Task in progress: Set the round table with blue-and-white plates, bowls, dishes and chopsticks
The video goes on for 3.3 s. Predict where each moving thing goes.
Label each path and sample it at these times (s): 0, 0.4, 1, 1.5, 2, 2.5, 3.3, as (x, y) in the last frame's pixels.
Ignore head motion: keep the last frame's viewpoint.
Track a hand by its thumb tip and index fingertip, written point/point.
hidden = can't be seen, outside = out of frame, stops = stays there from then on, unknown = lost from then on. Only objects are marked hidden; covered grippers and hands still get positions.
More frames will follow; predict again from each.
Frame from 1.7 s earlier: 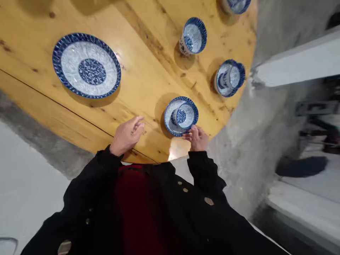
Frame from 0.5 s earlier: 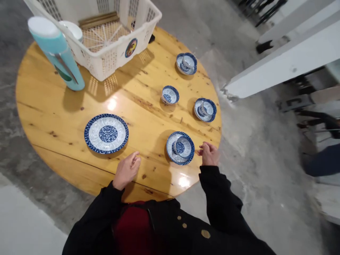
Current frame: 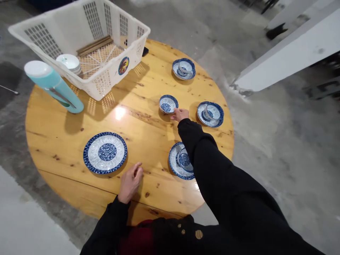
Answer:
blue-and-white bowl: (168, 105) (155, 121) (125, 158) (107, 161) (110, 160) (110, 159) (102, 157)
left hand: (141, 168)/(143, 165) (149, 149)/(149, 146) (116, 166)/(119, 160) (97, 163)/(102, 162) (95, 162)/(100, 161) (97, 162)/(102, 160) (121, 208)/(127, 199)

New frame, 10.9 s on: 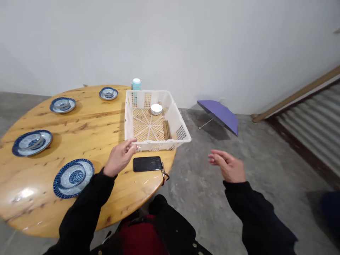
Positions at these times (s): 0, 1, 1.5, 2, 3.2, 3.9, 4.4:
stack of small white dishes: (156, 109) (158, 110) (155, 118) (147, 137) (165, 223) outside outside
left hand: (137, 146)/(138, 142) (158, 110)/(158, 111) unknown
right hand: (212, 154)/(211, 153) (160, 110)/(160, 111) unknown

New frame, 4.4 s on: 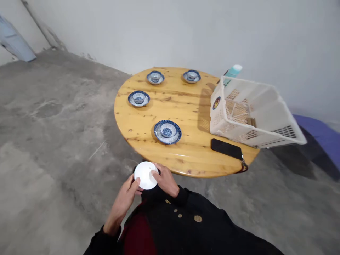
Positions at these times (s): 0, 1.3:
stack of small white dishes: (146, 175) (169, 99)
left hand: (141, 177)/(142, 176) (164, 96)/(166, 99)
right hand: (153, 172)/(147, 167) (170, 101)/(170, 102)

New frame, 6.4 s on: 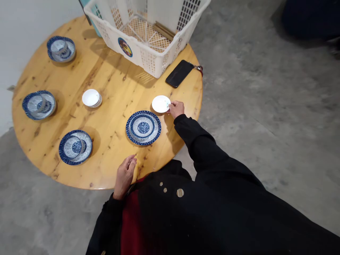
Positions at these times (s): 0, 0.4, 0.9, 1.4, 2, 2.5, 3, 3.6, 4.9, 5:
left hand: (135, 160)/(136, 157) (135, 160)/(136, 157) (135, 161)/(136, 158) (136, 161)/(137, 158) (140, 160)/(140, 156) (145, 159)/(144, 156) (147, 162)/(147, 158) (131, 173)/(133, 167) (75, 117)/(79, 112) (81, 111)/(83, 107)
right hand: (169, 105)/(167, 105) (170, 105)/(167, 105) (170, 105)/(167, 104) (172, 107)/(169, 106) (171, 105)/(169, 106) (170, 107)/(170, 106) (173, 106)/(173, 108) (172, 156)/(170, 154) unknown

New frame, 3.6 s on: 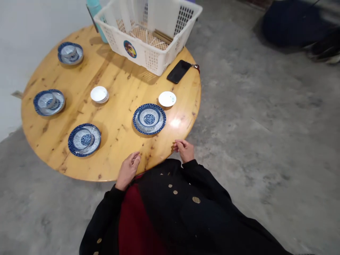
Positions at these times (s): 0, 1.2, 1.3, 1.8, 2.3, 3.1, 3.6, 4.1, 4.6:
small white dish: hidden hidden hidden (101, 93) (109, 111) (116, 143) (117, 142) stops
left hand: (140, 157)/(141, 154) (85, 110)/(88, 107) (89, 105)/(91, 103) (89, 97)/(92, 93) (88, 118)/(94, 111) (102, 155)/(109, 145) (104, 154)/(110, 145) (105, 154)/(111, 146) (103, 160)/(112, 154)

